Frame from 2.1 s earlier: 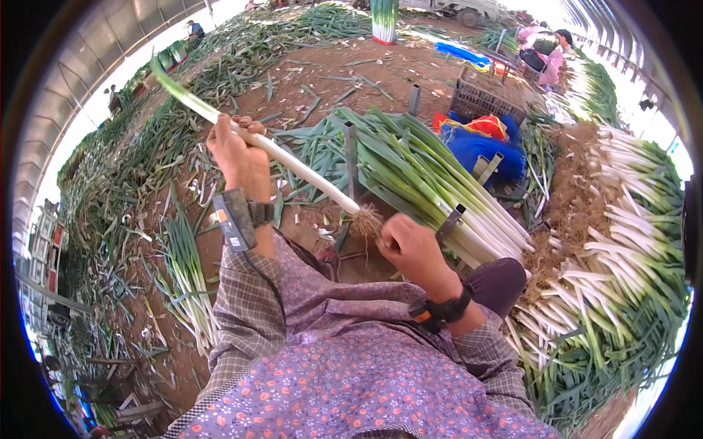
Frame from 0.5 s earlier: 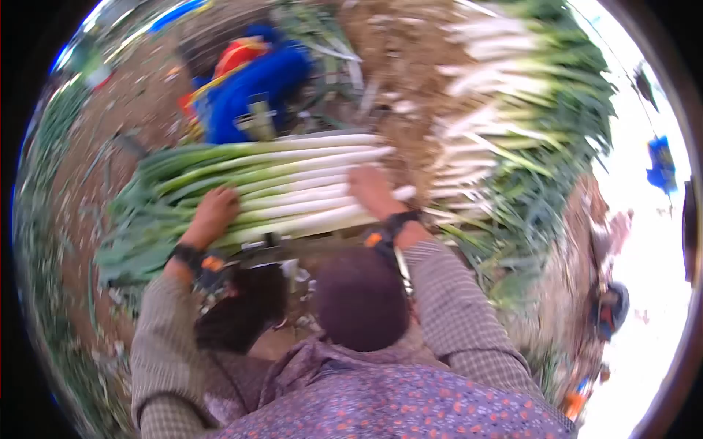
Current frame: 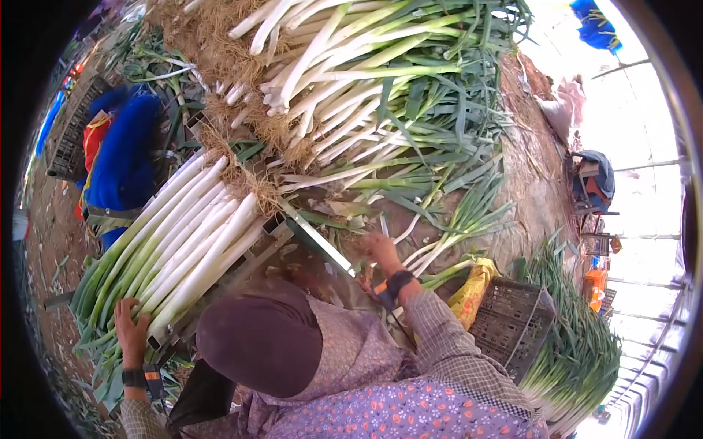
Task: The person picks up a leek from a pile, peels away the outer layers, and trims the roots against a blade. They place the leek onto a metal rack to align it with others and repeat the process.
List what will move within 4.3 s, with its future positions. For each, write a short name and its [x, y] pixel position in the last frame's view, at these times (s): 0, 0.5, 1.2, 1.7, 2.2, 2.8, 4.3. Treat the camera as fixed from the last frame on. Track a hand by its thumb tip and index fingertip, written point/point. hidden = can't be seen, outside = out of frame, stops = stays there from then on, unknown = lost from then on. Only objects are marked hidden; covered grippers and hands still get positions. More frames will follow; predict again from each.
slim leek with small roots: [371, 168] [364, 168] [358, 182] [147, 277] [157, 261] [163, 258] hidden
left hand: [141, 319]/[134, 305] [141, 320]/[133, 305] [139, 314]/[135, 303] [135, 317]/[134, 313] [132, 309]/[123, 296] [130, 304]/[124, 292] unknown
right hand: [362, 240]/[360, 239] [319, 175]/[325, 175] [361, 193]/[354, 161] [172, 245]/[167, 248] [188, 242]/[181, 236] [355, 187]/[359, 179] outside

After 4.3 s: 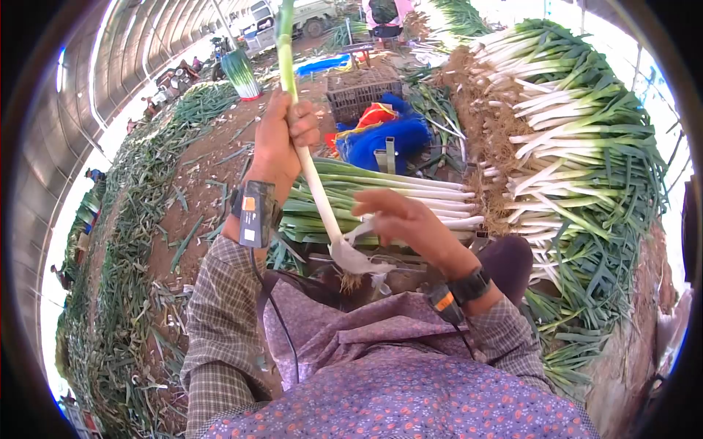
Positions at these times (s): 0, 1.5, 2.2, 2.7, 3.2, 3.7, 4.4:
leek with long drooping leaves: [299, 143] [228, 138] [221, 159] [282, 179] [298, 162] [311, 190] [351, 182]
left hand: [287, 91]/[295, 100] [188, 96]/[196, 111] [179, 143]/[191, 145] [276, 171]/[274, 162] [328, 180]/[306, 164] [285, 174]/[292, 172] [243, 171]/[242, 167]
right hand: [377, 227]/[361, 199] [369, 260]/[358, 238] [424, 230]/[420, 246] [373, 236]/[378, 238] [383, 237]/[382, 243] [429, 261]/[429, 251] [458, 211]/[449, 194]

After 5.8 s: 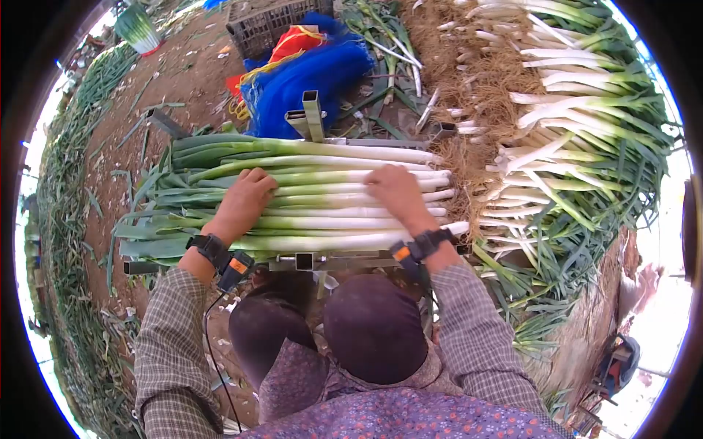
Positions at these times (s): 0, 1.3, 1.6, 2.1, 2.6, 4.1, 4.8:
leek with long drooping leaves: [308, 189] [351, 186] [351, 186] hidden hidden hidden hidden
thick leek with bushy roots: hidden [482, 264] [518, 283] [557, 268] [171, 161] [64, 214] [197, 175]
left hand: [270, 195]/[273, 188] [262, 201]/[269, 191] [261, 201]/[268, 191] [250, 169]/[256, 161] unknown
right hand: [372, 186]/[366, 181] [464, 237]/[464, 236] [514, 266]/[510, 270] [584, 290]/[584, 277] outside/[132, 430] [386, 389]/[381, 374] [309, 375]/[300, 343]

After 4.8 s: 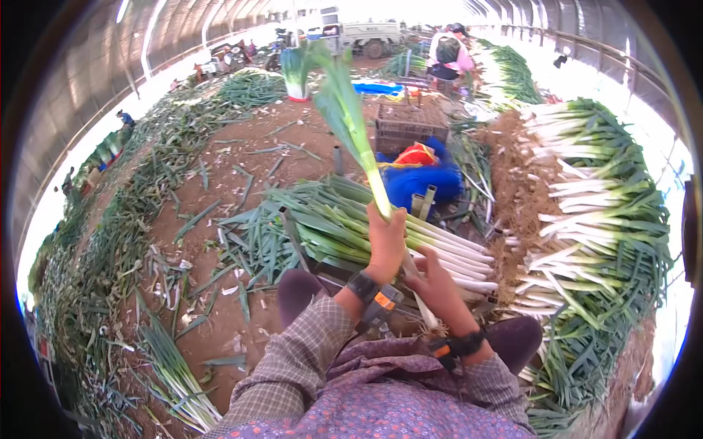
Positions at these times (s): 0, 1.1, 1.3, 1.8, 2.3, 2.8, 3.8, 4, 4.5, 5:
thick leek with bushy roots: [378, 189] [402, 242] [398, 240] [402, 247] stops
thin bent leek: hidden hidden hidden hidden [536, 360] [541, 355] [522, 396] [516, 398] [526, 392] [508, 418]
left hand: [400, 210]/[388, 205] [404, 248]/[409, 237] [395, 221]/[399, 210] [377, 231]/[388, 218] [376, 228]/[386, 217] [381, 229]/[385, 216] [374, 227]/[382, 215] stops
right hand: [412, 275]/[418, 254] [447, 248]/[443, 241] [450, 252]/[444, 246] [465, 251]/[464, 245] [519, 351]/[517, 353] [533, 355]/[530, 357] [501, 401]/[500, 403] [491, 392]/[491, 395] [517, 394]/[520, 395] [511, 411]/[507, 415]

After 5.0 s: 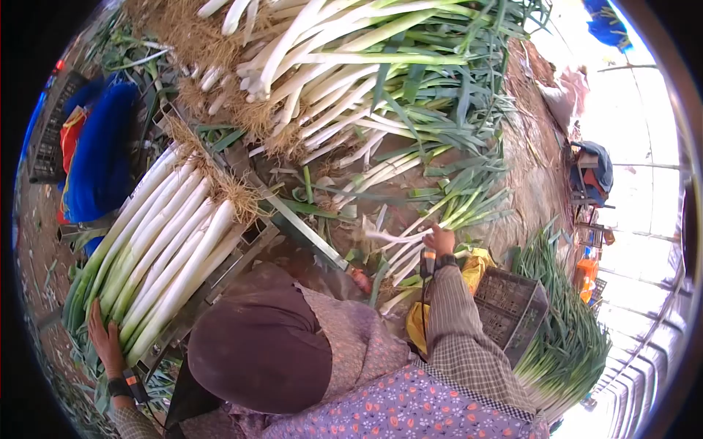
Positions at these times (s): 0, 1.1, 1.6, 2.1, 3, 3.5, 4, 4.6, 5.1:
small bunch of slim leeks: [395, 166] [394, 168] [417, 178] [419, 188] hidden [93, 292] [85, 306] [100, 279] [101, 278]
left hand: [108, 324]/[94, 300] [110, 316]/[95, 298] [110, 319]/[94, 298] [96, 354]/[70, 333] outside [128, 424]/[121, 411] [121, 375]/[117, 365] [101, 318]/[91, 303] [104, 319]/[100, 312]
right hand: [432, 222]/[431, 226] [371, 174]/[377, 182] [393, 190]/[391, 195] [441, 164]/[424, 171] [103, 420]/[85, 402] [148, 224]/[144, 203] [104, 215]/[105, 201] [150, 224]/[138, 220] [148, 227]/[146, 227]

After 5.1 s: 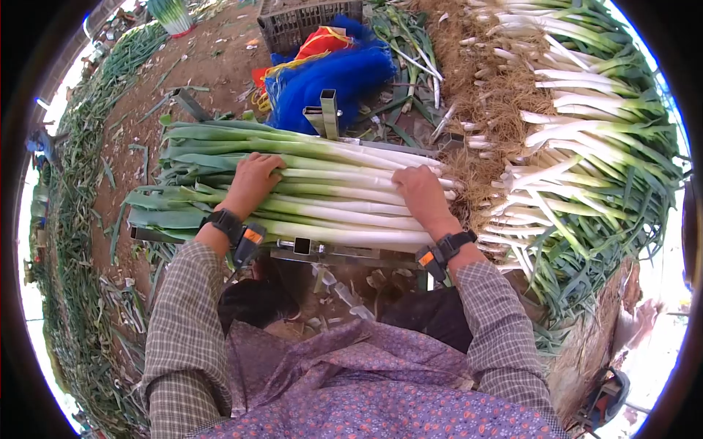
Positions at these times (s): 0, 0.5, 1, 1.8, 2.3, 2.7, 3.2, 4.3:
small bunch of slim leeks: [316, 159] [306, 159] [316, 159] [300, 161] [315, 164] stops
left hand: [276, 178]/[281, 171] [271, 187]/[278, 177] [299, 188]/[311, 172] [278, 168]/[279, 159] [287, 165]/[286, 153] [287, 163]/[286, 150] [288, 167]/[287, 158] [288, 160]/[290, 146]
right hand: [402, 184]/[398, 182] [394, 172]/[392, 157] [377, 172]/[365, 166] [397, 173]/[386, 158] [418, 176]/[409, 168] [402, 170]/[400, 162] [435, 166]/[437, 162] [399, 148]/[396, 142]

